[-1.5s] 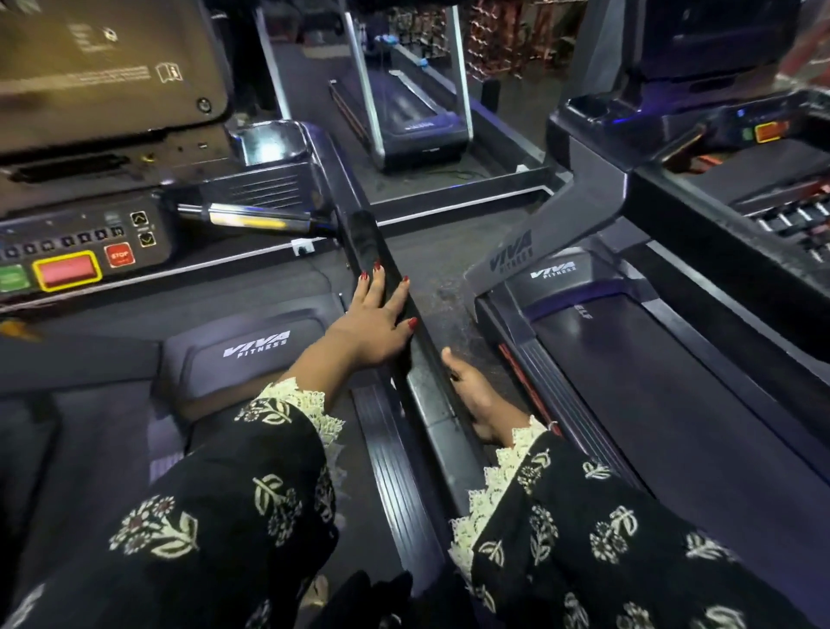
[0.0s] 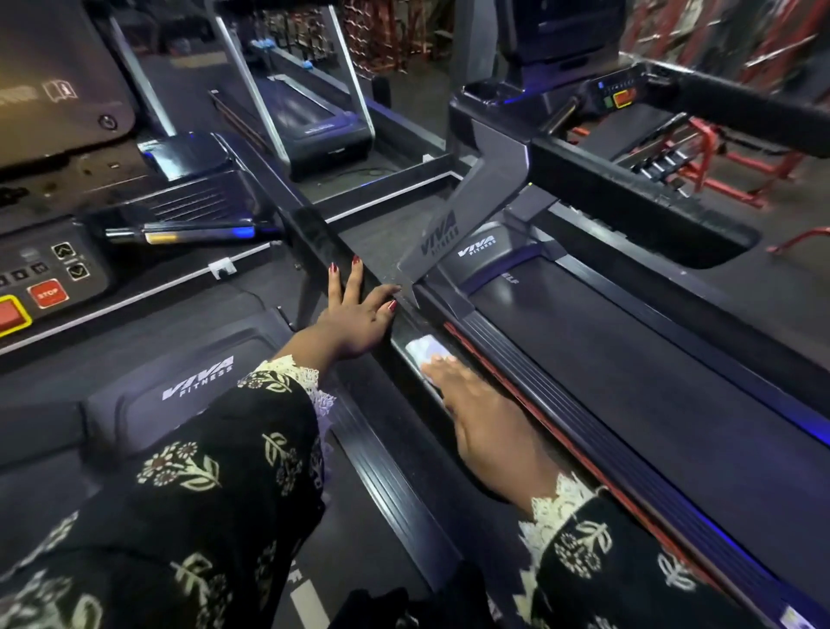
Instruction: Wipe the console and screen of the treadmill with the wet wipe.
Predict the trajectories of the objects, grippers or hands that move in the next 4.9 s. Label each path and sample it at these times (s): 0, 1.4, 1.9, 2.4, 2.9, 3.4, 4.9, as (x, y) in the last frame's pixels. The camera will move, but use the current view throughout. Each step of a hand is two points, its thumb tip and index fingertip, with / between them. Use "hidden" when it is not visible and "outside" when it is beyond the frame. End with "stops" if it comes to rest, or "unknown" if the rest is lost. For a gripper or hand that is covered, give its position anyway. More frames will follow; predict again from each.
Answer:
white wet wipe: (428, 353) (462, 376) (417, 375) (424, 380) (411, 411) (426, 424) (478, 419)
left hand: (397, 301)/(397, 285) (392, 308)/(396, 286) (394, 315)/(396, 288) (395, 324)/(400, 293) (397, 335)/(406, 301) (409, 339)/(418, 315) (425, 342)/(423, 325)
right hand: (450, 402)/(425, 359) (468, 375)/(466, 337) (430, 415)/(416, 370) (433, 422)/(423, 387) (412, 460)/(398, 415) (440, 478)/(429, 431) (451, 479)/(478, 420)

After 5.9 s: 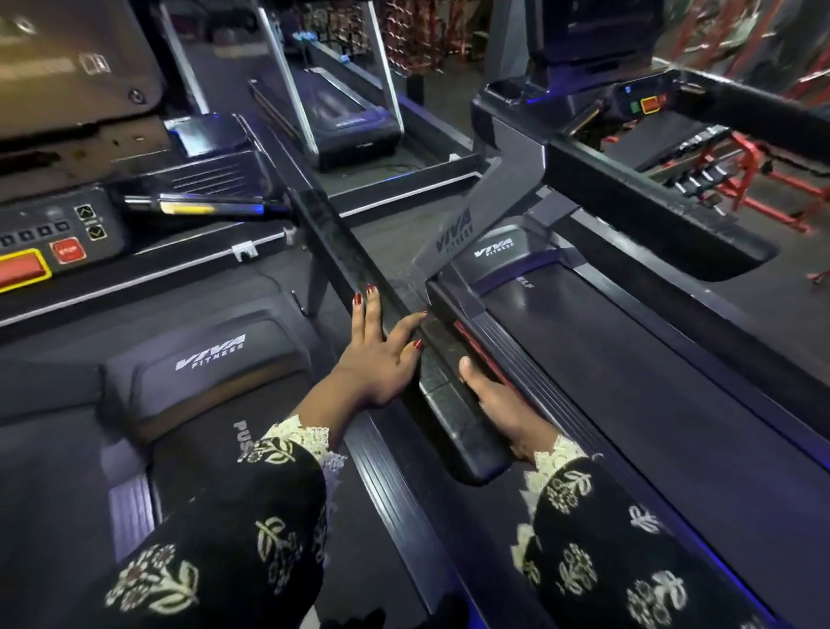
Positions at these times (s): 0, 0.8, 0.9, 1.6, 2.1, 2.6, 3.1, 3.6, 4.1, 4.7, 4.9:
white wet wipe: hidden hidden (470, 390) (488, 412) (507, 430) (457, 468) (482, 442) (459, 424) (385, 314) (336, 245) (307, 210)
left hand: (417, 341)/(421, 308) (414, 338)/(420, 312) (413, 337)/(419, 311) (416, 338)/(422, 312) (415, 339)/(421, 313) (415, 340)/(420, 314) (416, 343)/(419, 313) (415, 343)/(424, 315) (330, 358)/(351, 301) (264, 284)/(280, 250) (222, 236)/(239, 214)
right hand: (457, 359)/(431, 386) (467, 374)/(435, 389) (493, 386)/(454, 377) (492, 430)/(487, 410) (504, 436)/(501, 431) (509, 452)/(468, 453) (479, 482)/(481, 454) (450, 457)/(445, 443) (383, 330)/(376, 301) (336, 260)/(332, 248) (303, 224)/(300, 212)

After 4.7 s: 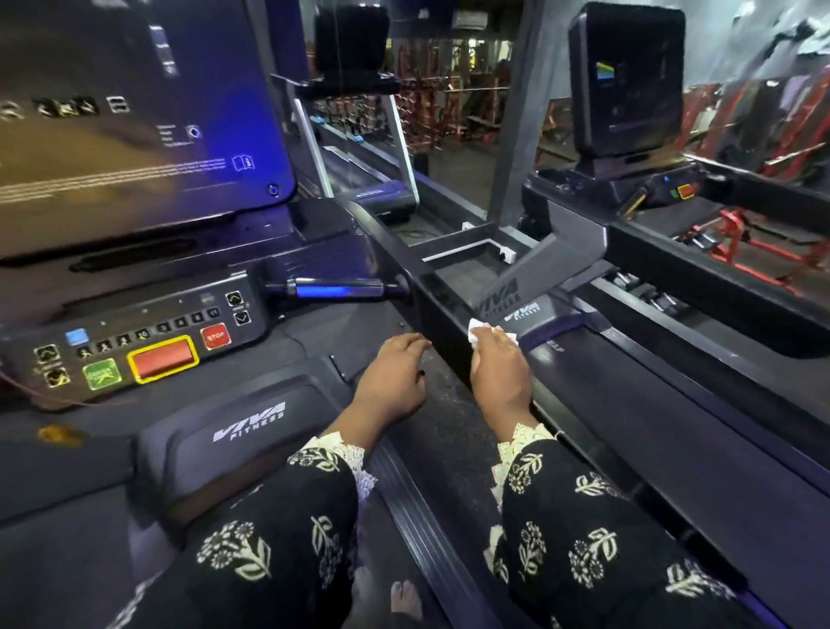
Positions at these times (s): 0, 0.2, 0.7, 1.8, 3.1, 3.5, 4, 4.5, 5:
white wet wipe: (482, 331) (441, 295) (380, 277) (236, 261) (208, 263) (236, 261) (204, 266) (221, 268) (205, 267)
left hand: (416, 370)/(425, 335) (367, 321)/(377, 298) (301, 268)/(286, 280) (176, 260)/(188, 269) (150, 272)/(156, 286) (147, 282)/(161, 284) (122, 284)/(125, 291) (103, 290)/(109, 292) (55, 301)/(76, 303)
right hand: (485, 346)/(476, 333) (438, 308)/(433, 296) (365, 283)/(358, 275) (232, 261)/(239, 265) (209, 263)/(224, 267) (213, 291)/(222, 287) (164, 285)/(192, 284) (138, 283)/(206, 272) (140, 281)/(192, 284)

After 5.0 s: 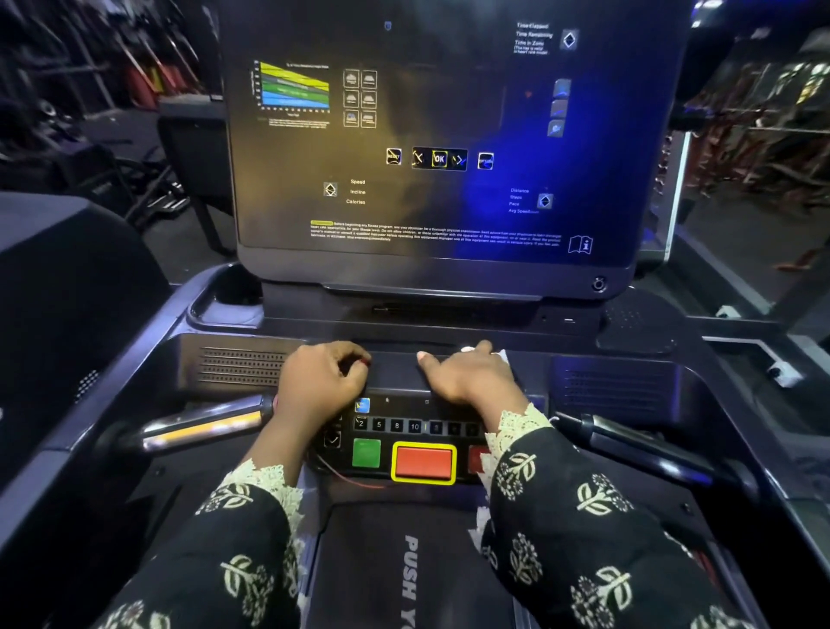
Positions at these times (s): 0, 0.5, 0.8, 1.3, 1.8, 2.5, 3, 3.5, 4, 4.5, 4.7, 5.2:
white wet wipe: (488, 353) (378, 352) (355, 344) (336, 338) (318, 364) (382, 356) (494, 379) (487, 358) (352, 363) (358, 381) (360, 388) (366, 408)
left hand: (359, 361)/(369, 357) (327, 355)/(341, 346) (312, 351)/(324, 329) (281, 331)/(294, 316) (279, 328)/(309, 324) (312, 339)/(346, 344) (350, 363)/(362, 360) (346, 357)/(365, 360) (317, 333)/(360, 351) (320, 331)/(356, 369) (325, 334)/(357, 371) (347, 363)/(361, 363)
right hand: (426, 352)/(463, 360) (374, 355)/(379, 370) (341, 357)/(354, 373) (302, 367)/(308, 358) (303, 409)/(293, 396) (316, 389)/(349, 351) (416, 405)/(474, 406) (410, 359)/(465, 363) (343, 416)/(337, 370) (303, 472)/(310, 458) (311, 488)/(320, 479) (369, 446)/(366, 397)

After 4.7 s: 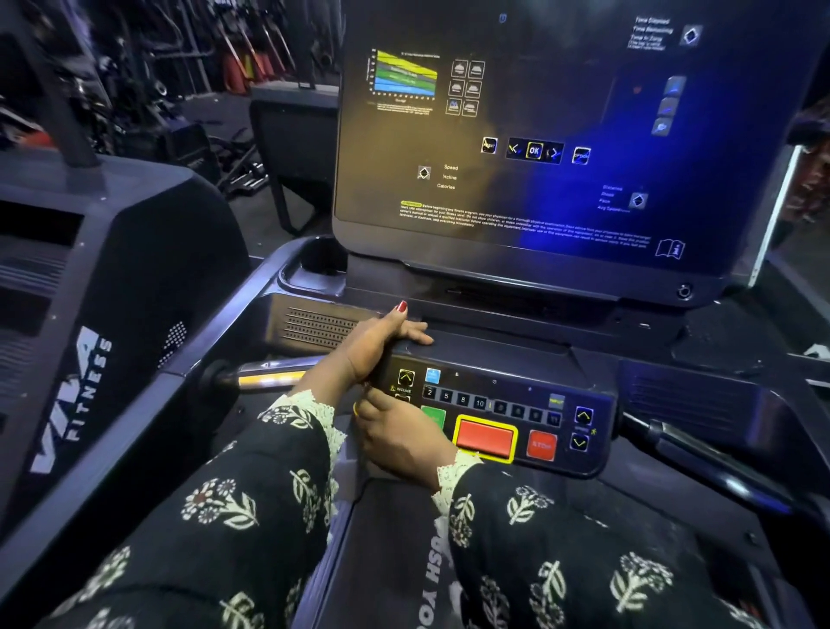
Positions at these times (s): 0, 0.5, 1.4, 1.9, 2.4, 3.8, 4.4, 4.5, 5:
white wet wipe: (433, 360) (437, 379) (487, 441) (518, 434) (529, 391) (595, 416) (607, 469) (601, 485) (555, 477)
left hand: (406, 306)/(428, 346) (421, 336)/(432, 339) (422, 336)/(432, 338) (434, 334)/(427, 341) (437, 341)/(420, 355) (484, 371)/(484, 359) stops
right hand: (374, 446)/(381, 440) (435, 414)/(438, 368) (510, 453)/(507, 424) (558, 459)/(528, 416) (532, 407)/(522, 369) (616, 453)/(604, 434) (590, 465)/(580, 461) (605, 493)/(597, 487) (633, 452)/(557, 428)

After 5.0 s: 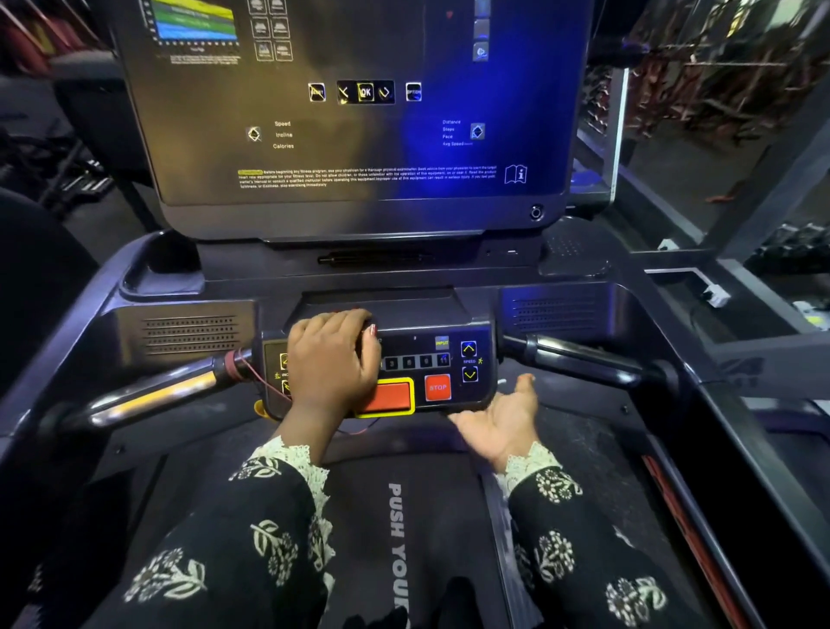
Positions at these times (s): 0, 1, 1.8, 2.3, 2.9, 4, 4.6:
white wet wipe: (461, 411) (353, 427) (304, 418) (492, 403) (469, 215) (443, 224) (303, 220)
left hand: (368, 332)/(365, 323) (300, 339)/(322, 325) (280, 342)/(300, 328) (336, 338)/(346, 328) (406, 263)/(413, 255) (399, 254)/(389, 255) (276, 254)/(273, 227)
right hand: (519, 368)/(455, 366) (441, 380)/(384, 367) (338, 363)/(308, 374) (473, 401)/(465, 402) (495, 234)/(478, 211) (445, 236)/(435, 233) (296, 250)/(293, 248)

